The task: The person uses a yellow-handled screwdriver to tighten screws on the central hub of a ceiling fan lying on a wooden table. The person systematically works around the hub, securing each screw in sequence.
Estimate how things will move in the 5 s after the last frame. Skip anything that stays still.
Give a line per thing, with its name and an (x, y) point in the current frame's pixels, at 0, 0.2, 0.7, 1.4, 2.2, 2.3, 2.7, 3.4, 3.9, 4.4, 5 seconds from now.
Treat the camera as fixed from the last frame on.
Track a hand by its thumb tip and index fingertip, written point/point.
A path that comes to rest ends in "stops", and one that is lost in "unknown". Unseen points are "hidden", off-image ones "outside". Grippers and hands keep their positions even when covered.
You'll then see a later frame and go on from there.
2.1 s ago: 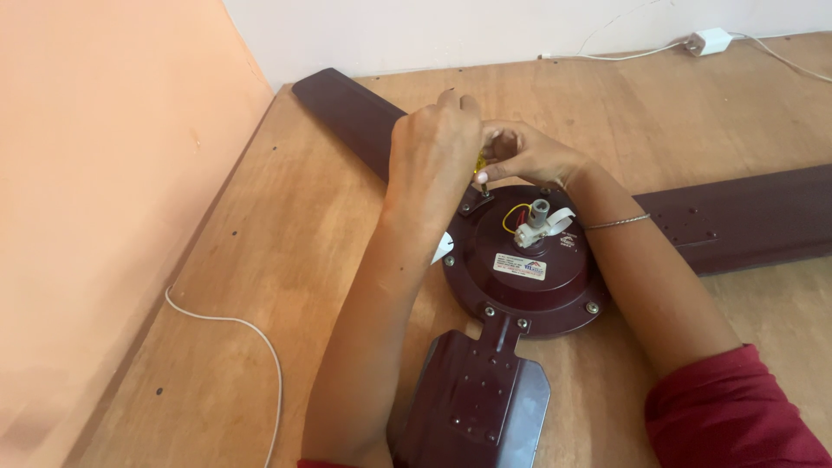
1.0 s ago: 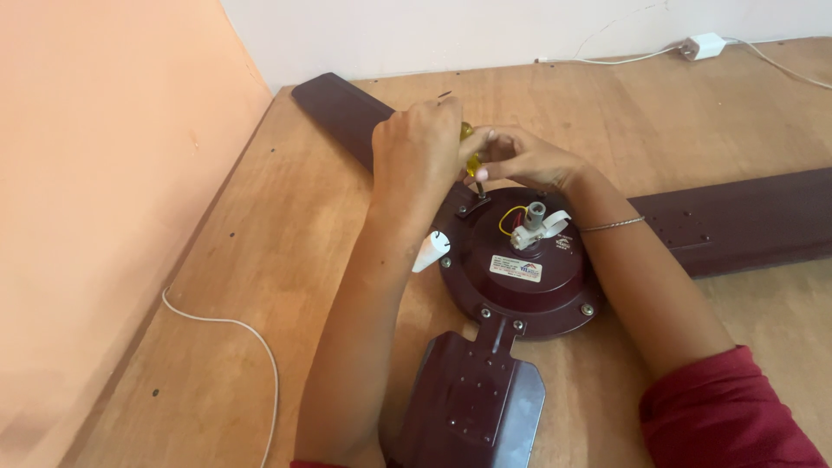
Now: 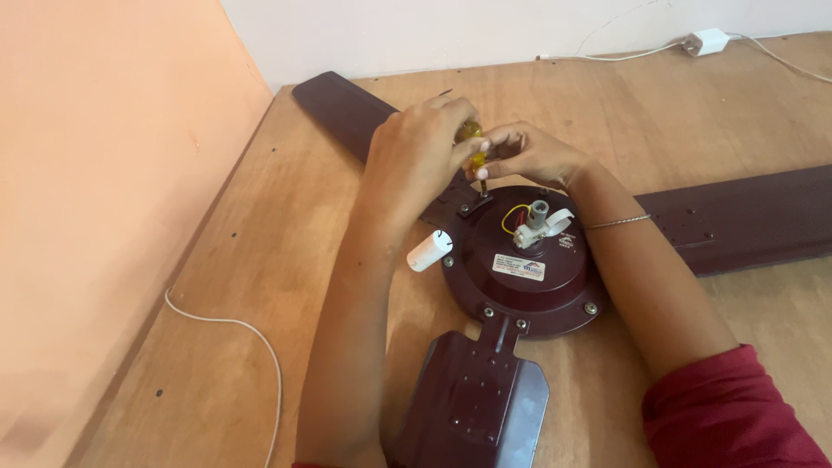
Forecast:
yellow-handled screwdriver: (477, 155) (477, 162) (483, 151) (493, 158) (484, 152) (483, 152) (479, 149) (484, 144) (487, 140) (487, 152) (481, 150)
left hand: (482, 141)/(465, 130) (489, 123)/(455, 123) (493, 143)/(488, 115) (483, 131)/(477, 120) (491, 127)/(476, 145) (482, 122)/(474, 149) (493, 146)/(474, 119) (499, 120)/(473, 118) (510, 132)/(486, 101) (494, 131)/(479, 117) (506, 114)/(477, 132)
right hand: (481, 177)/(468, 162) (480, 185)/(467, 156) (484, 183)/(473, 159) (488, 181)/(473, 156) (488, 184)/(477, 161) (490, 183)/(474, 147) (486, 184)/(474, 162) (488, 185)/(472, 155) (488, 176)/(475, 146) (486, 178)/(474, 154) (488, 174)/(487, 146)

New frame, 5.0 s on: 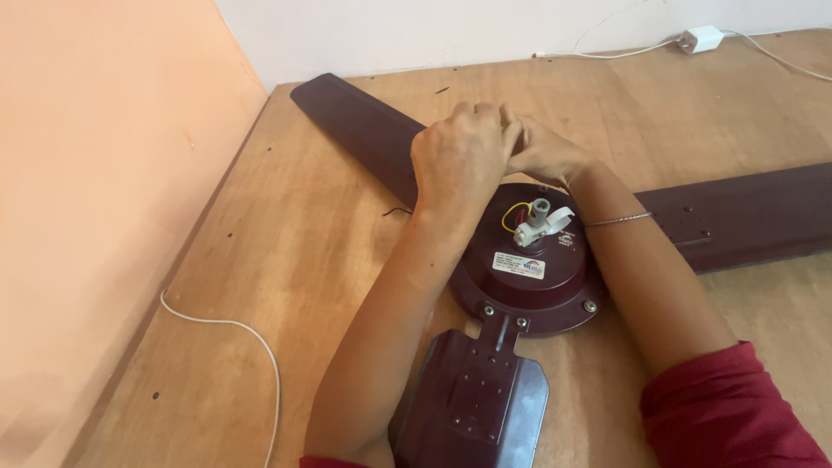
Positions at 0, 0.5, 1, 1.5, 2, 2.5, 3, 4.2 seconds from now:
yellow-handled screwdriver: (485, 147) (480, 145) (485, 145) (487, 175) (484, 149) (478, 151) (479, 155) (487, 146)
left hand: (510, 112)/(481, 130) (490, 152)/(485, 124) (501, 109)/(463, 101) (483, 105)/(457, 122) (480, 121)/(493, 96) (496, 116)/(467, 102) (485, 112)/(462, 113) (486, 122)/(492, 92)
right hand: (490, 172)/(490, 145) (489, 175)/(483, 157) (490, 164)/(477, 149) (493, 173)/(479, 143) (494, 172)/(474, 147) (490, 159)/(475, 150) (507, 149)/(477, 144) (494, 159)/(473, 147)

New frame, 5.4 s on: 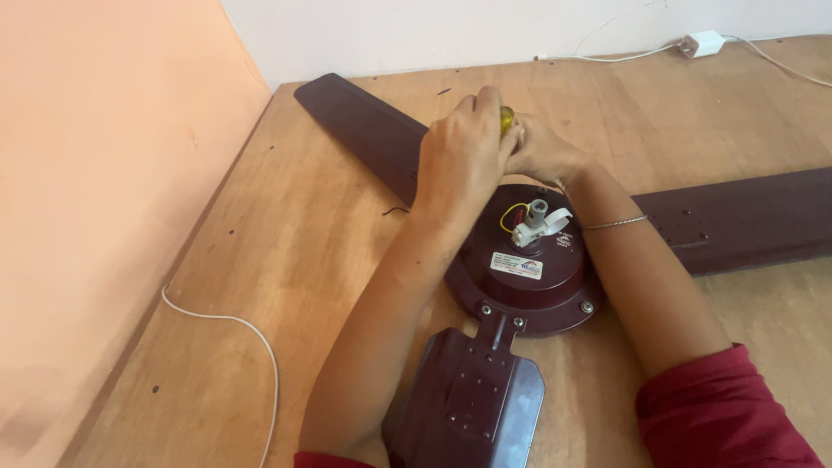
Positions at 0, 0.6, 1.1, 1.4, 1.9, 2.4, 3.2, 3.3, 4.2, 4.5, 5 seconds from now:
yellow-handled screwdriver: (504, 124) (485, 150) (481, 163) (480, 168) (481, 168) hidden hidden hidden (441, 176) (432, 158) (446, 165)
left hand: (523, 133)/(494, 114) (488, 145)/(506, 91) (492, 136)/(484, 138) (479, 144)/(481, 137) (485, 152)/(491, 155) (493, 152)/(493, 150) (488, 150)/(484, 147) (489, 151)/(482, 151) (426, 181)/(420, 182) (450, 164)/(427, 140) (456, 152)/(433, 142)
right hand: (486, 170)/(489, 148) (500, 154)/(482, 149) (487, 173)/(474, 155) (496, 171)/(474, 163) (488, 187)/(476, 178) (492, 191)/(479, 163) (491, 188)/(480, 174) (491, 189)/(481, 175) (482, 199)/(465, 195) (482, 199)/(468, 195) (483, 180)/(471, 175)

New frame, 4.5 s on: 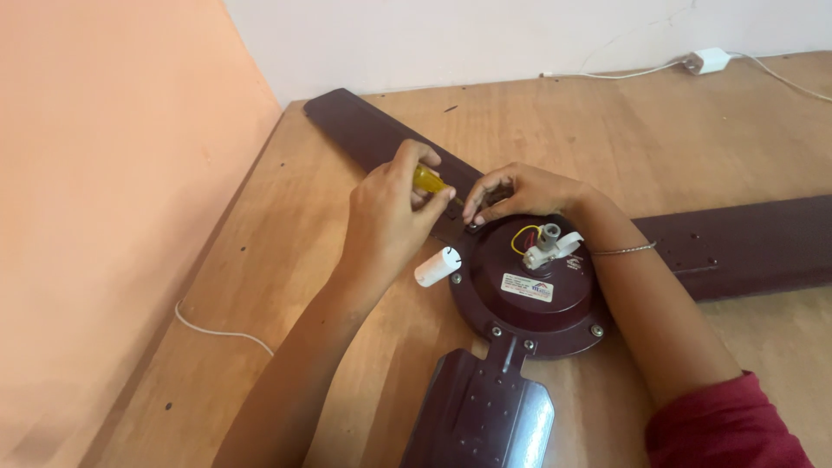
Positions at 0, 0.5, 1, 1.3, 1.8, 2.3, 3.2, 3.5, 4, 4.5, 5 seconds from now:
yellow-handled screwdriver: (433, 185) (446, 192) (463, 194) hidden hidden hidden (463, 196) (473, 204) hidden hidden hidden
left hand: (451, 190)/(429, 167) (456, 180)/(434, 170) (473, 175)/(448, 167) (479, 167)/(471, 160) (493, 166)/(473, 167) (509, 184)/(501, 161) (452, 182)/(449, 170) (470, 183)/(471, 177) (483, 195)/(479, 177) (482, 177)/(481, 171) (468, 208)/(467, 208)
right hand: (482, 222)/(469, 217) (483, 202)/(472, 197) (486, 215)/(472, 206) (489, 212)/(479, 208) (486, 213)/(479, 212) (488, 218)/(477, 211) (478, 215)/(467, 212) (482, 216)/(473, 210) (482, 217)/(471, 187) (481, 222)/(470, 205) (488, 220)/(479, 214)

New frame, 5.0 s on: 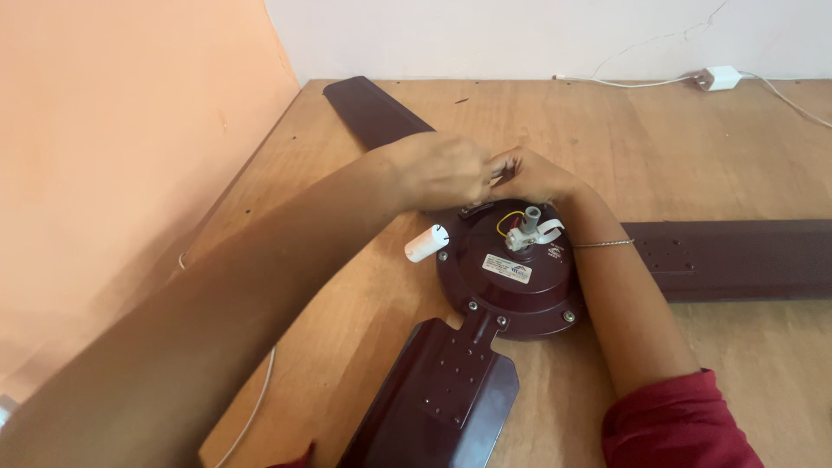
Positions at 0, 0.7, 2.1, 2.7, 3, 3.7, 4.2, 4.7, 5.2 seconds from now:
yellow-handled screwdriver: hidden hidden (412, 286) (446, 300) (451, 295) (454, 284) hidden hidden hidden
left hand: (463, 184)/(463, 184) (463, 173)/(461, 166) (416, 281)/(415, 265) (457, 305)/(441, 275) (468, 306)/(450, 274) (476, 291)/(445, 273) (493, 314)/(469, 307) (527, 329)/(468, 321) (522, 317)/(480, 310)
right hand: (483, 200)/(476, 193) (476, 199)/(463, 186) (552, 183)/(542, 175) (482, 333)/(470, 308) (481, 320)/(470, 304) (486, 305)/(472, 290) (491, 326)/(480, 301) (489, 327)/(487, 295) (500, 323)/(483, 300)

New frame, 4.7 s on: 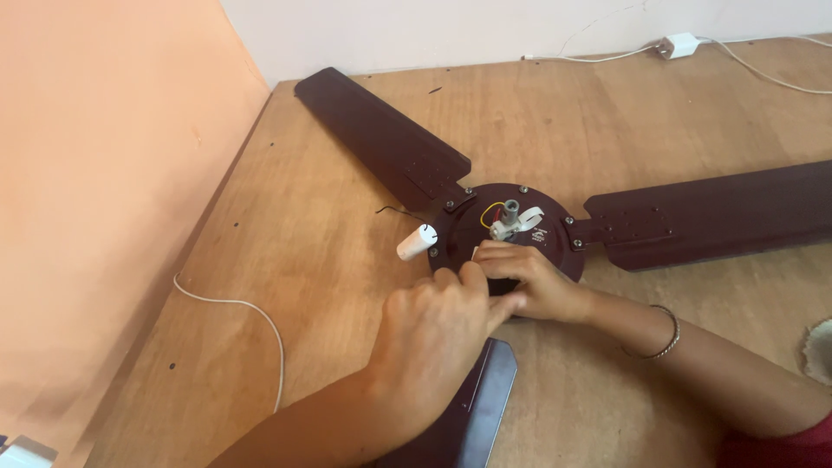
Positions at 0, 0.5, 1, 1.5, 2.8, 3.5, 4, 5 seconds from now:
left hand: (513, 306)/(459, 305) (507, 296)/(470, 294) (488, 313)/(477, 285) (458, 297)/(460, 282) (455, 322)/(457, 328) (467, 303)/(473, 273) (487, 271)/(435, 289) (475, 286)/(448, 280)
right hand: (479, 307)/(474, 279) (489, 303)/(471, 284) (490, 291)/(470, 281) (490, 292)/(467, 284) (487, 308)/(469, 284) (474, 301)/(474, 283) (486, 299)/(465, 270) (475, 295)/(468, 277)

